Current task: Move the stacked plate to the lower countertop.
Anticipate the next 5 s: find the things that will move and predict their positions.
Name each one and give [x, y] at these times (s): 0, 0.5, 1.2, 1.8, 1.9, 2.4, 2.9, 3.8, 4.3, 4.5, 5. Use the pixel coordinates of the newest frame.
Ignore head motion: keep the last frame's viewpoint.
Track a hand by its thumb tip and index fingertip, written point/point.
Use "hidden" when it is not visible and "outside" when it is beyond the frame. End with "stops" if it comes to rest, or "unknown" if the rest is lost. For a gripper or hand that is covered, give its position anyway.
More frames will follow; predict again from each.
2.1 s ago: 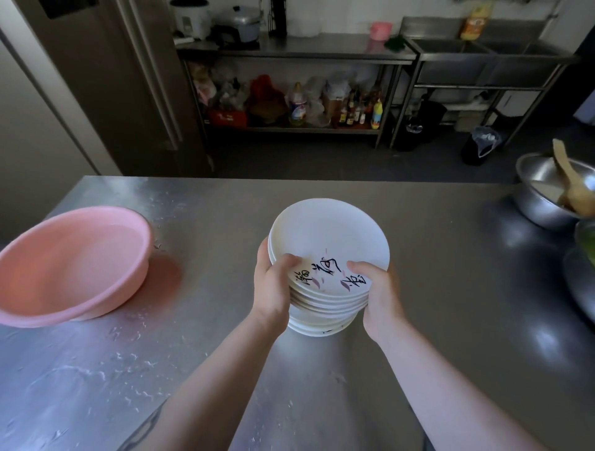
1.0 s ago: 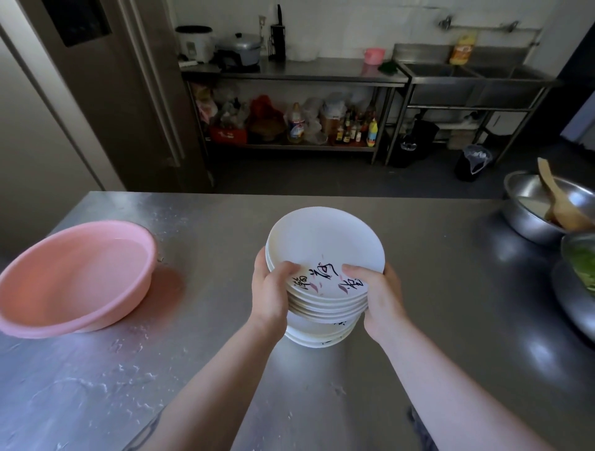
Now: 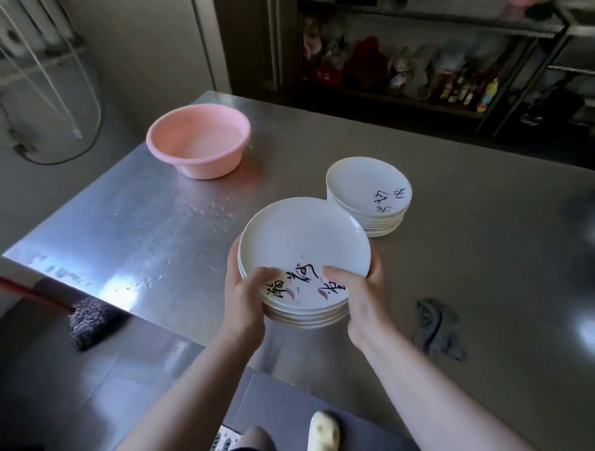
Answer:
stack of white plates with calligraphy: [304, 259] outside outside [330, 431] [338, 423] [350, 398] [349, 387] [349, 383] [349, 391] stops
left hand: [276, 275]/[262, 233] outside/[168, 385] outside [328, 406]/[323, 379] [336, 398]/[332, 374] [345, 375]/[341, 355] [344, 364]/[340, 344] [343, 359]/[331, 339] [338, 384]/[334, 363] [320, 405]/[321, 384] [258, 430]/[265, 405]
right hand: [322, 276]/[343, 237] outside/[276, 392] outside/[309, 449] [348, 406]/[361, 389] [354, 398]/[368, 382] [362, 377]/[373, 364] [360, 366]/[373, 353] [358, 361]/[380, 351] [348, 394]/[358, 372] [339, 414]/[346, 387] outside/[311, 431]

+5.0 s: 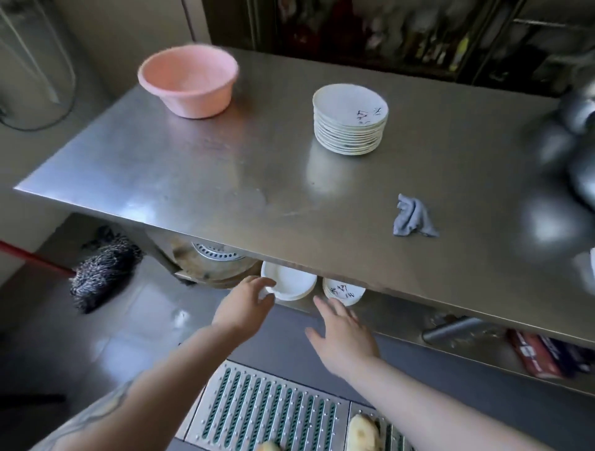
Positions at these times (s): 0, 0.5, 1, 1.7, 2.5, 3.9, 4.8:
stack of white plates with calligraphy: [350, 116] [350, 116] [345, 136] [349, 151] [341, 155] [290, 241] [303, 347]
left hand: [271, 294]/[275, 279] [309, 172]/[313, 164] [323, 96]/[316, 91] [335, 106]/[331, 98] [328, 110]/[330, 113] [261, 244]/[261, 222] [281, 353]/[279, 327]
right hand: [307, 322]/[314, 291] [360, 193]/[370, 169] [369, 102]/[385, 93] [359, 109]/[369, 107] [354, 115]/[356, 116] [305, 233]/[301, 229] [312, 348]/[315, 325]

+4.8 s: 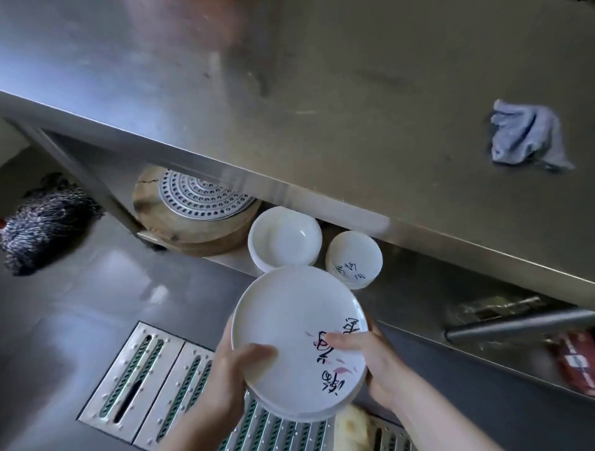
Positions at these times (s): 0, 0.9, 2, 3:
stack of white plates with calligraphy: [299, 341] [364, 254] stops
left hand: [269, 356]/[268, 312] [348, 252]/[349, 246] [345, 247]/[350, 244] [346, 244]/[338, 225]
right hand: [322, 351]/[326, 313] [371, 259]/[371, 258] [375, 253]/[373, 247] [378, 253]/[390, 240]

